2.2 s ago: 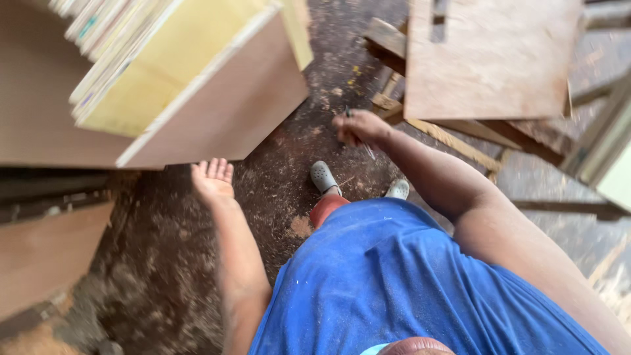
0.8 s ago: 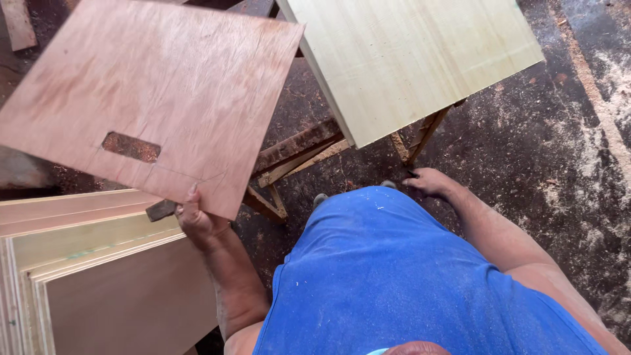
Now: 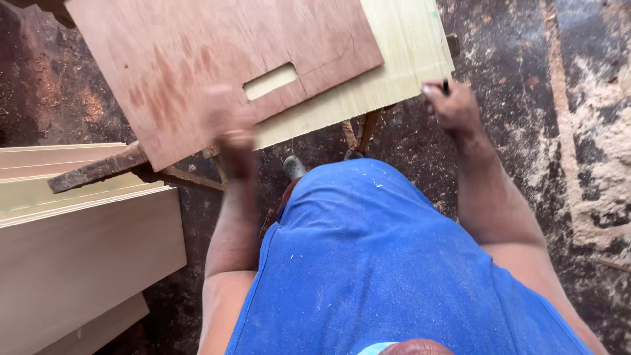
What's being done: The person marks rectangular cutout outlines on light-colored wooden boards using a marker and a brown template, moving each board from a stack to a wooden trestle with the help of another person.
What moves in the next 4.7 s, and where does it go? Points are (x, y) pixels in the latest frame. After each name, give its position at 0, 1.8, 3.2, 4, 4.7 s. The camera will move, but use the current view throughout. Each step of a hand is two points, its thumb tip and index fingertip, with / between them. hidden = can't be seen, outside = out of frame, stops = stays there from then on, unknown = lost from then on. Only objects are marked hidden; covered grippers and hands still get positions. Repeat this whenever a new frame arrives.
brown plywood template with slot: (222, 54) (327, 81) (290, 73) (301, 86) (327, 98)
black and silver marker: (446, 88) hidden (459, 80) (466, 76) (468, 75)
left hand: (238, 115)/(231, 100) (245, 154)/(217, 126) (249, 156)/(225, 125) (252, 157)/(227, 129) (248, 162)/(223, 136)

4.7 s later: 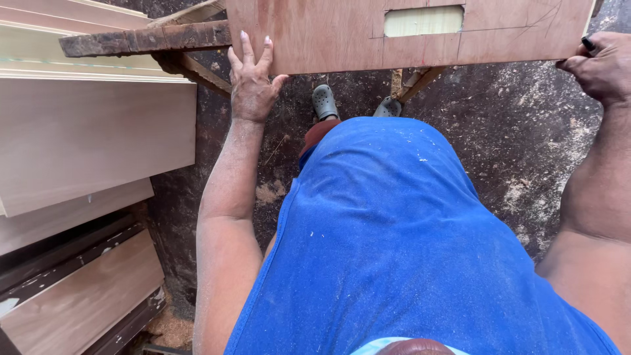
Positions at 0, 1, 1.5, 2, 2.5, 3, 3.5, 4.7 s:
brown plywood template with slot: (404, 25) outside outside outside outside outside outside (173, 13)
black and silver marker: (588, 44) (487, 51) (434, 38) (470, 30) outside (610, 48) outside outside
light wooden board with brown back: (424, 22) (424, 22) (424, 22) (424, 22) (424, 22) (424, 22) (424, 22) outside
left hand: (288, 80)/(268, 39) outside (377, 1)/outside outside outside (322, 20)/outside (235, 92)/(236, 80) (384, 27)/outside
right hand: (563, 61)/(569, 66) (487, 42)/(477, 48) (427, 45)/(424, 33) (465, 23)/(474, 39) outside/(423, 10) (599, 47)/(603, 36) (610, 44)/(604, 41) outside

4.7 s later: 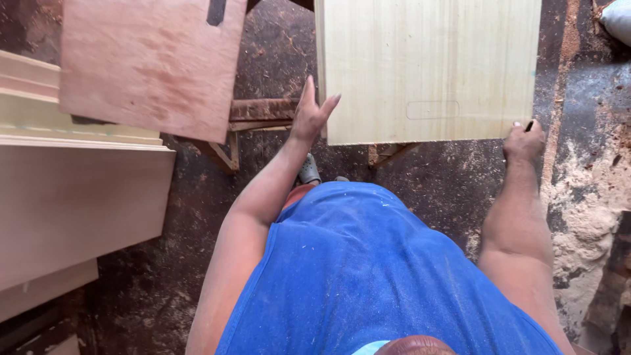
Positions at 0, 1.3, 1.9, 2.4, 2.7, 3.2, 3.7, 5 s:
brown plywood template with slot: (153, 59) (153, 59) (153, 59) (153, 59) (153, 59) (153, 59) (153, 59) (250, 71)
black and silver marker: (528, 127) (333, 169) (168, 243) (127, 210) (95, 181) (128, 181) (249, 161) (394, 193)
light wooden board with brown back: (429, 59) (205, 236) (79, 337) (64, 292) (50, 266) (18, 233) outside outside
left hand: (335, 99)/(304, 78) outside outside outside (50, 341)/(64, 330) (21, 304)/(46, 286) (183, 134)/(194, 134) (134, 110)/(136, 96)
right hand: (519, 127)/(519, 129) (315, 175)/(322, 175) (138, 250)/(163, 244) (110, 219)/(128, 216) (80, 191)/(94, 192) (105, 173)/(109, 175) (237, 166)/(241, 165) (393, 177)/(392, 173)

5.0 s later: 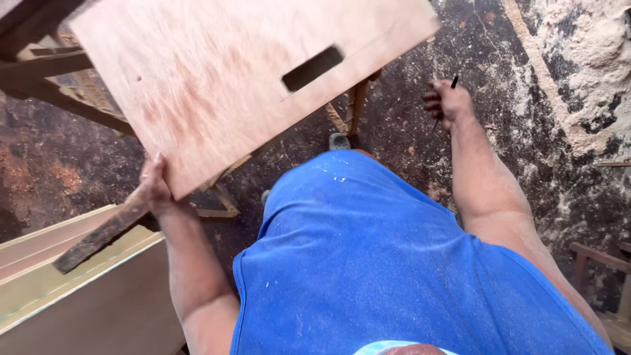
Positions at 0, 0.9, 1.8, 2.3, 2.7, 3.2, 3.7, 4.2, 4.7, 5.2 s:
brown plywood template with slot: (242, 64) (219, 69) (278, 81) (275, 82) (241, 90) (247, 92) (240, 97) (229, 89) (214, 94) (209, 94)
black and silver marker: (446, 102) (403, 43) (416, 37) (416, 32) (410, 44) (401, 41) (329, 90) (265, 112) (297, 90) (249, 94)
left hand: (164, 160)/(157, 149) (203, 165)/(153, 156) (210, 178)/(177, 147) (218, 170)/(187, 150) (219, 173)/(193, 152) (218, 179)/(193, 157) (210, 132)/(198, 111) (232, 97)/(222, 76) (231, 94)/(222, 74) (234, 100)/(224, 75)
right hand: (436, 85)/(431, 83) (414, 49)/(400, 29) (408, 45)/(412, 46) (411, 45)/(411, 45) (405, 46)/(410, 52) (394, 52)/(401, 50) (329, 78)/(325, 88) (266, 119)/(258, 112) (288, 89)/(296, 89) (242, 96)/(254, 104)

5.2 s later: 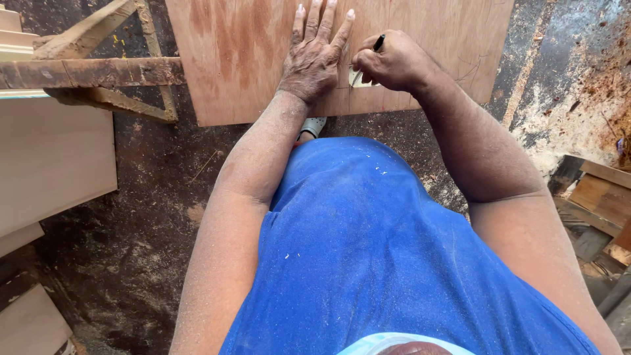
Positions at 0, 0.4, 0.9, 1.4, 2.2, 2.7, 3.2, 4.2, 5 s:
brown plywood template with slot: (340, 35) (343, 38) (355, 38) (329, 15) (56, 14) stops
black and silver marker: (368, 58) (412, 65) (502, 106) (527, 132) (546, 146) (539, 116) (508, 136) (177, 112) (117, 112)
light striped wooden board with brown back: (360, 79) (360, 79) (360, 79) (360, 79) (459, 80) (419, 76) (398, 72) (99, 201) (55, 208)
left hand: (340, 48)/(350, 12) (345, 46)/(353, 11) (207, 81)/(188, 67) (167, 130)/(171, 112) (198, 134)/(208, 140) (319, 74)/(280, 44) (296, 143)/(283, 120) outside/(101, 353) (27, 341)/(48, 326)
right hand: (361, 55)/(362, 71) (413, 55)/(400, 66) (495, 105)/(498, 96) (544, 110)/(533, 109) (539, 139)/(536, 136) (532, 111)/(523, 118) (503, 125)/(494, 133) (152, 126)/(187, 121) (107, 128)/(139, 124)

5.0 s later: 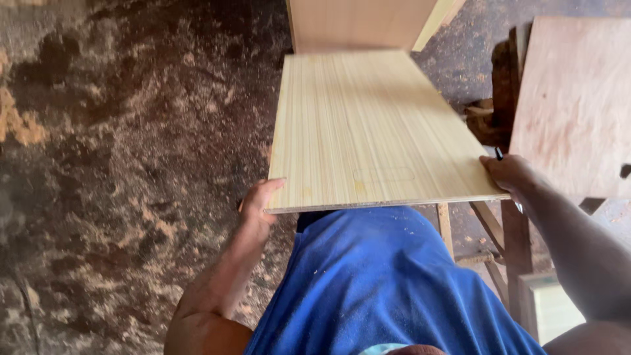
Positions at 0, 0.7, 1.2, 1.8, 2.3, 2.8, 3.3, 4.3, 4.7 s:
brown plywood template with slot: (577, 108) (577, 108) (577, 108) (618, 76) outside outside (628, 154) (615, 197) (622, 198)
black and silver marker: (502, 161) (472, 82) (508, 179) (523, 220) (503, 276) (532, 311) (606, 277) (601, 277) (610, 278)
light striped wooden board with brown back: (370, 128) (350, 93) outside stops
left hand: (281, 179)/(282, 179) (251, 96)/(259, 98) (416, 72)/(409, 64) (524, 117)/(514, 110) (614, 190)/(628, 159) (587, 119)/(583, 99) (554, 116)/(559, 74) (525, 135)/(568, 108) (529, 141)/(565, 118)
right hand: (481, 155)/(491, 171) (464, 64)/(455, 76) (505, 164)/(498, 168) (519, 214)/(509, 213) (503, 269)/(495, 269) (531, 303)/(526, 300) (604, 286)/(613, 276) (589, 277)/(585, 274) (600, 276)/(600, 277)

